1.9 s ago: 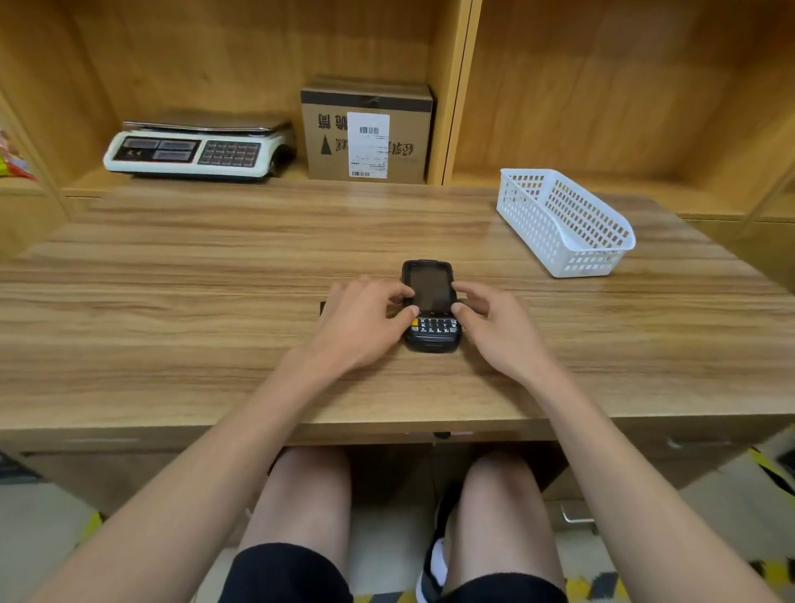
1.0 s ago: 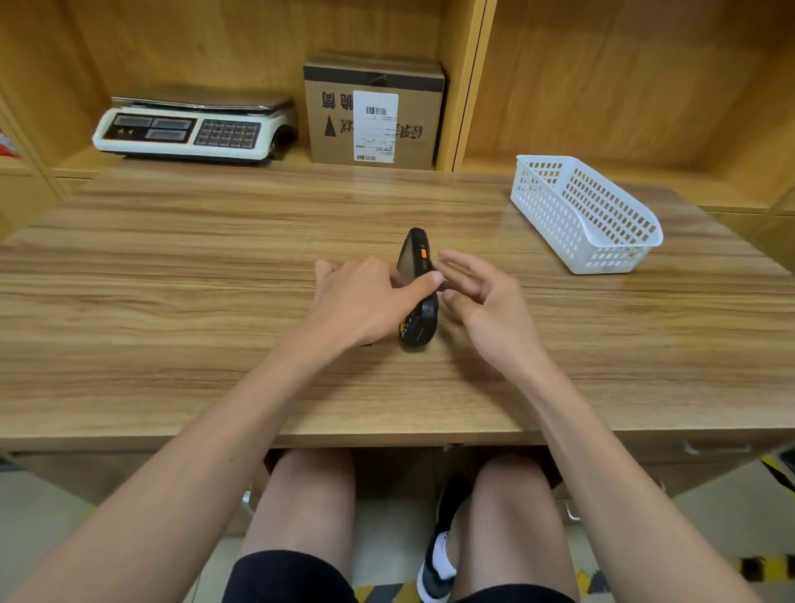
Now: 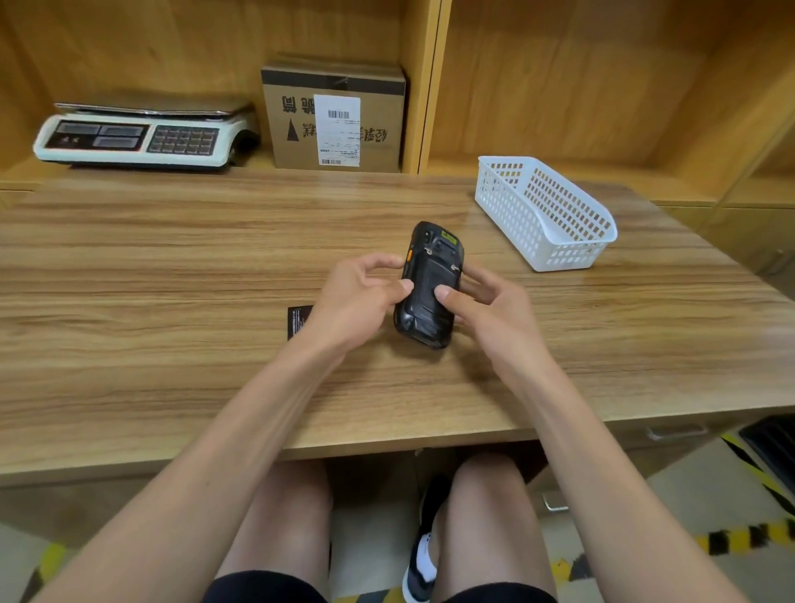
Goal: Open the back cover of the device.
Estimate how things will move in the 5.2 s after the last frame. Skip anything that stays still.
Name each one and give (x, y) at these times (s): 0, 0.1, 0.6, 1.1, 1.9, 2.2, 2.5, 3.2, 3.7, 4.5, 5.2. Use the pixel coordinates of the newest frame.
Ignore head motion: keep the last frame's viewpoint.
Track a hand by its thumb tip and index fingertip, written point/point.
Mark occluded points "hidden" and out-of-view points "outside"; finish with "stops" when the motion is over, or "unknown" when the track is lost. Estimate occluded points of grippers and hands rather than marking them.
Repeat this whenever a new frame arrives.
black handheld scanner device: (430, 285) (435, 292) (429, 312) (426, 318) stops
black plastic back cover: (430, 296) (435, 302) (429, 317) stops
left hand: (408, 283)/(408, 265) (416, 289)/(418, 268) (413, 309)/(422, 303) (411, 309)/(403, 321) (406, 278)/(412, 267) (406, 288)/(414, 271) (404, 288)/(412, 273) (403, 288)/(413, 274) (403, 286)/(414, 275) (402, 282)/(408, 273) (409, 277)/(410, 273)
right hand: (437, 295)/(446, 262) (441, 301)/(451, 270) (434, 312)/(442, 289) (432, 311)/(431, 288) (448, 280)/(443, 264) (443, 284)/(432, 268) stops

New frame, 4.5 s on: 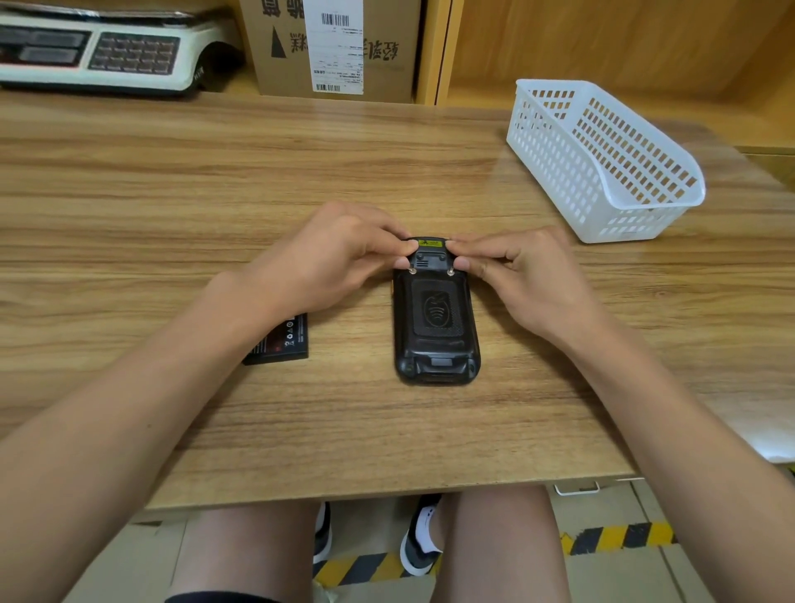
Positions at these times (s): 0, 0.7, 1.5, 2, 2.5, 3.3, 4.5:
black plastic back cover: (436, 313) (436, 313) (436, 313) (437, 309) (440, 302) (453, 273) (469, 252)
left hand: (403, 257)/(412, 244) (412, 253)/(414, 246) (409, 260)/(418, 241) (408, 256)/(413, 262) (420, 259)/(421, 259) (422, 244)/(408, 224) (437, 235)/(441, 211)
right hand: (460, 261)/(451, 242) (459, 261)/(451, 242) (463, 251)/(453, 239) (460, 268)/(434, 274) (468, 263)/(441, 258) (490, 276)/(482, 246) (489, 260)/(493, 220)

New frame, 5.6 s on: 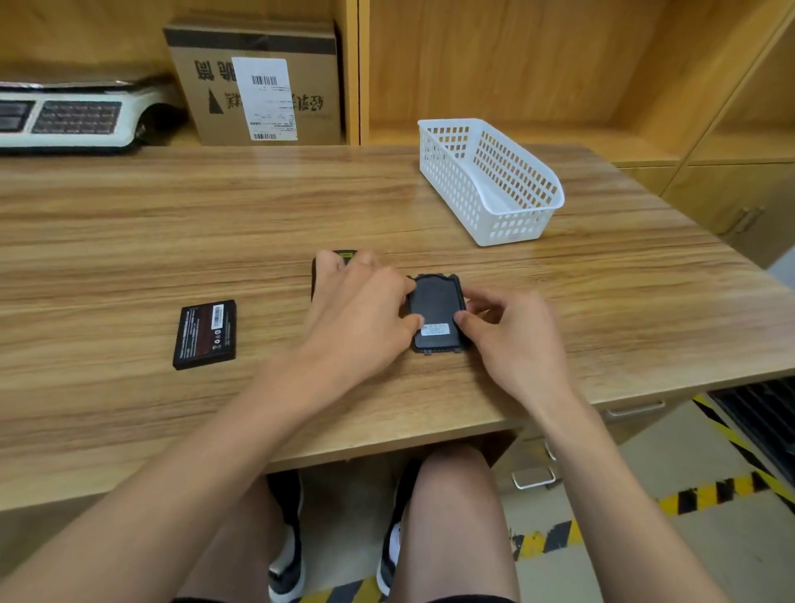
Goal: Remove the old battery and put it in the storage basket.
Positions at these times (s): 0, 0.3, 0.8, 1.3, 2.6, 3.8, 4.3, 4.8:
black battery with red label: hidden hidden hidden (345, 309) (339, 305) (349, 255) (435, 197) (519, 157)
left hand: (425, 305)/(411, 290) (427, 308)/(412, 300) (419, 298)/(412, 291) (335, 313)/(337, 292) (322, 328)/(320, 308) (327, 291)/(332, 252) (409, 226)/(420, 186) (457, 211)/(462, 183)
right hand: (462, 311)/(452, 283) (459, 312)/(452, 290) (447, 308)/(444, 292) (366, 316)/(364, 281) (373, 317)/(368, 290) (380, 273)/(384, 231) (442, 219)/(459, 179) (526, 169)/(537, 140)

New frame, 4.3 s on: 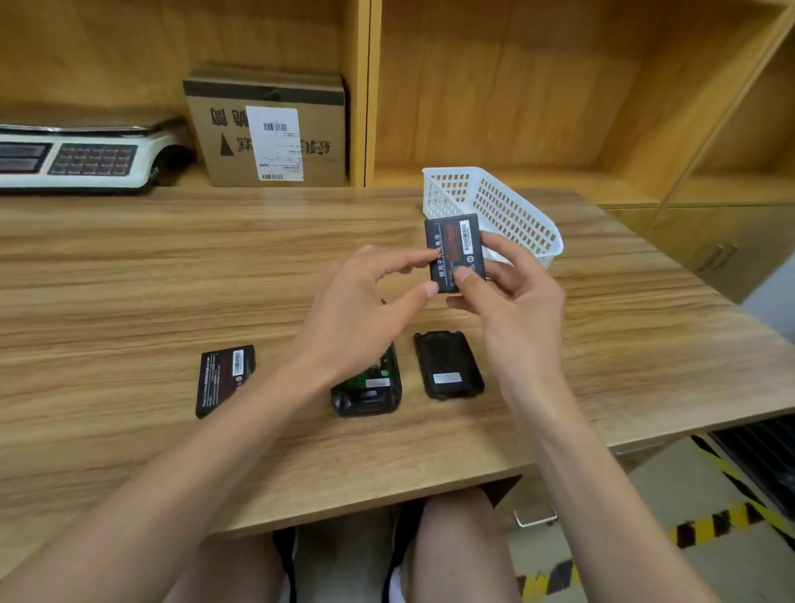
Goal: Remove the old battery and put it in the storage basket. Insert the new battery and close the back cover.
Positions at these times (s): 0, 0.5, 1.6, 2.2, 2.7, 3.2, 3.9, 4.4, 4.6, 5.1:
black battery with red label: (455, 254) (523, 210) (499, 247) (491, 250) (484, 252) stops
black battery with red label: (226, 379) (226, 379) (226, 379) (226, 379) (226, 379) (225, 380) (275, 342) (359, 361) stops
left hand: (433, 282)/(442, 244) (473, 265)/(476, 238) (437, 277)/(440, 251) (375, 288)/(382, 257) (252, 353)/(258, 320) (209, 415)/(210, 376) (252, 368)/(253, 338) (347, 378)/(346, 354) (351, 378)/(353, 360) (352, 373)/(353, 355)
right hand: (461, 273)/(476, 237) (530, 221)/(539, 195) (505, 250)/(510, 243) (477, 236)/(472, 223) (297, 361)/(296, 325) (238, 406)/(238, 365) (295, 365)/(284, 343) (385, 376)/(371, 348) (391, 378)/(379, 354) (388, 372)/(379, 351)

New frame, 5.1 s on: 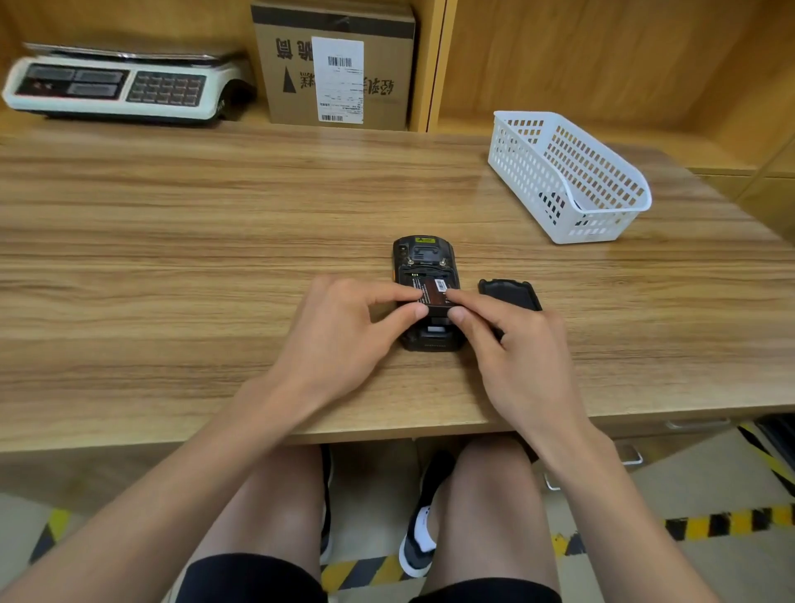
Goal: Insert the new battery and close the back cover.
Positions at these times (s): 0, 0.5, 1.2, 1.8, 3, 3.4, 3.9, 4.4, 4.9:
black plastic back cover: (513, 310) (513, 310) (513, 310) (513, 310) (513, 310) (516, 312) (514, 302) (497, 292) (482, 244)
left hand: (423, 306)/(424, 290) (426, 301)/(421, 285) (427, 302)/(424, 289) (425, 308)/(421, 297) (459, 293)/(452, 290) (509, 314)/(501, 307) (515, 308)/(495, 322) (511, 268)/(492, 306) (460, 252)/(465, 273)
right hand: (457, 309)/(449, 289) (459, 309)/(451, 288) (455, 303)/(449, 284) (454, 310)/(446, 295) (519, 304)/(516, 266) (546, 317)/(540, 303) (557, 296)/(528, 280) (515, 302)/(501, 277) (503, 268)/(504, 247)

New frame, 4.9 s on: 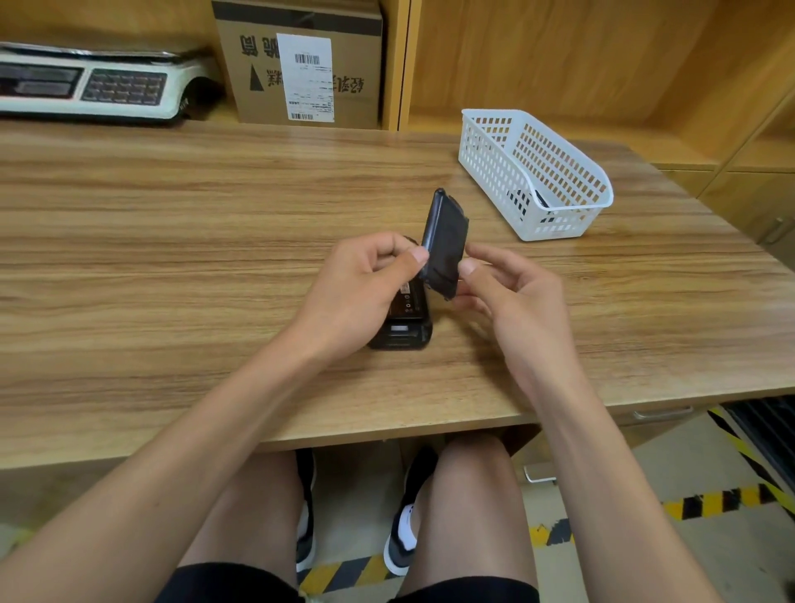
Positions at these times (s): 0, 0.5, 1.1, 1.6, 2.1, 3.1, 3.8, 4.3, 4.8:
black plastic back cover: (443, 244) (403, 259) (398, 277) (396, 279) (393, 287) (395, 293) stops
left hand: (419, 252)/(425, 273) (376, 274)/(375, 260) (372, 287)/(369, 286) (371, 291)/(372, 292) (372, 298)/(376, 325) (385, 279)/(359, 286) (388, 277)/(378, 247) stops
right hand: (464, 267)/(466, 246) (430, 275)/(434, 245) (422, 290)/(428, 260) (426, 292)/(425, 266) (424, 299)/(422, 282) (405, 269)/(416, 267) (405, 271)/(406, 255) (405, 271)/(407, 259) (405, 270)/(411, 262)

